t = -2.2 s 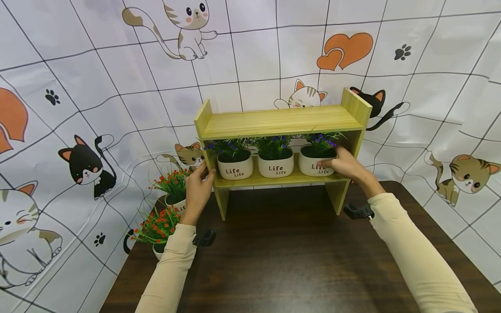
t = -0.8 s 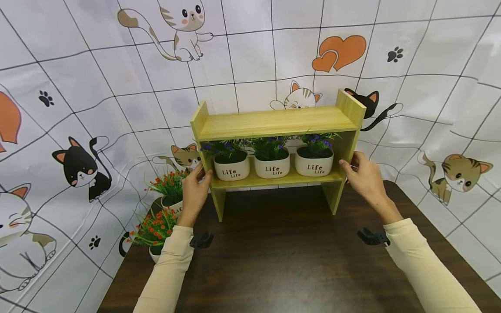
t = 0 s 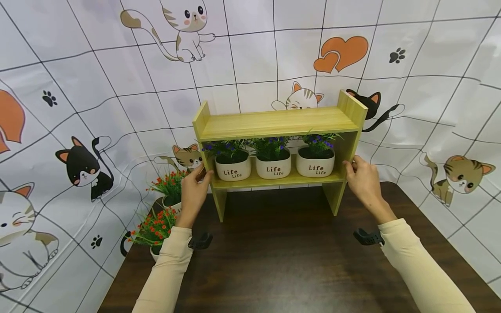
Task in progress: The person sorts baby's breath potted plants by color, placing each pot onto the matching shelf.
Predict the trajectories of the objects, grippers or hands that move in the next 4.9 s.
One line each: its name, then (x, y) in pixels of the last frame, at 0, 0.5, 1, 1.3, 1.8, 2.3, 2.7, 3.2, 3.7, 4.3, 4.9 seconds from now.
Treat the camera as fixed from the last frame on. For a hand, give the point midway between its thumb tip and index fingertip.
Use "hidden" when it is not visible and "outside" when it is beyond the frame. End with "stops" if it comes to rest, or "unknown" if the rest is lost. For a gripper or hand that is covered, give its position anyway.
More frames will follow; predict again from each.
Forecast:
white pot with orange flowers: (160, 239) (160, 239) (160, 239) (160, 239) (160, 239) (160, 239) (160, 239) (169, 241) (171, 238) (179, 227) (194, 214)
left hand: (207, 165) (183, 169) (139, 187) (120, 199) (127, 225) (146, 240) (161, 242) (165, 243) (166, 240) (172, 231) (183, 217)

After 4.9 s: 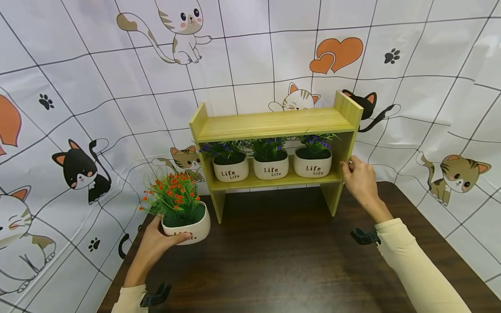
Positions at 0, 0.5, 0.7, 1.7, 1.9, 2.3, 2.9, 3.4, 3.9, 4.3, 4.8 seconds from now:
white pot with orange flowers: (182, 214) (195, 199) (200, 192) (240, 156) (252, 147) (270, 131) (286, 107) (299, 93) (296, 91) (295, 96) (295, 100)
left hand: (181, 218) (193, 205) (198, 200) (237, 167) (247, 158) (264, 141) (281, 116) (289, 99) (287, 96) (288, 100) (289, 106)

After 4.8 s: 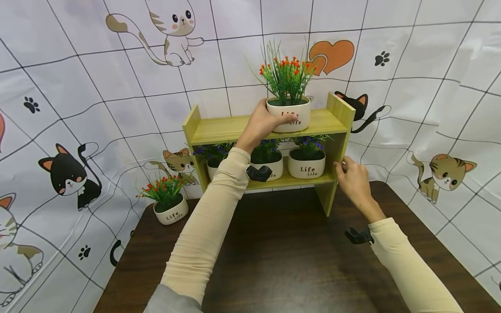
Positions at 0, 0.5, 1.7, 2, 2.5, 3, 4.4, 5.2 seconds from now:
left hand: (282, 108) (273, 104) (235, 106) (211, 113) (176, 130) (147, 148) (144, 200) (154, 206)

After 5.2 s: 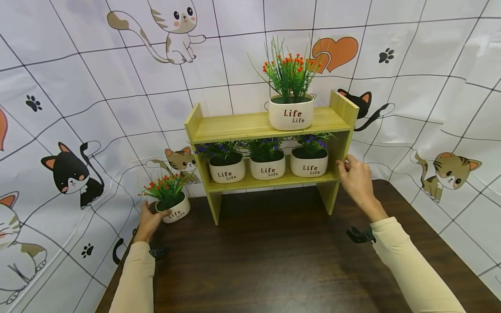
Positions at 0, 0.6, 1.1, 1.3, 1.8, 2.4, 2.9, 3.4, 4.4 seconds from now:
white pot with orange flowers: (171, 200) (172, 201) (172, 202) (172, 202) (172, 203) (166, 198) (157, 192) (150, 184) (140, 166)
left hand: (156, 204) (168, 209) (169, 208) (169, 207) (168, 208) (162, 202) (156, 194) (151, 186) (142, 168)

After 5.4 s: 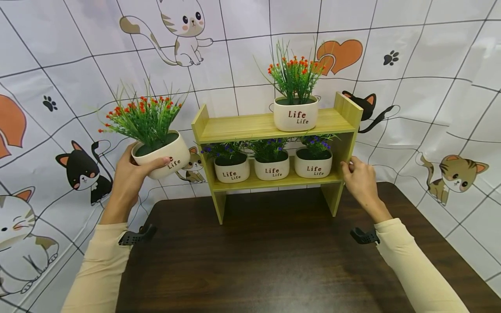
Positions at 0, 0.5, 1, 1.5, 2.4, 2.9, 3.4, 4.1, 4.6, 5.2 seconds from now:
white pot with orange flowers: (157, 143) (163, 130) (178, 121) (198, 111) (229, 101) (238, 98) (241, 98) (244, 103) stops
left hand: (156, 149) (164, 141) (178, 130) (197, 121) (223, 108) (229, 103) (232, 103) (239, 111) stops

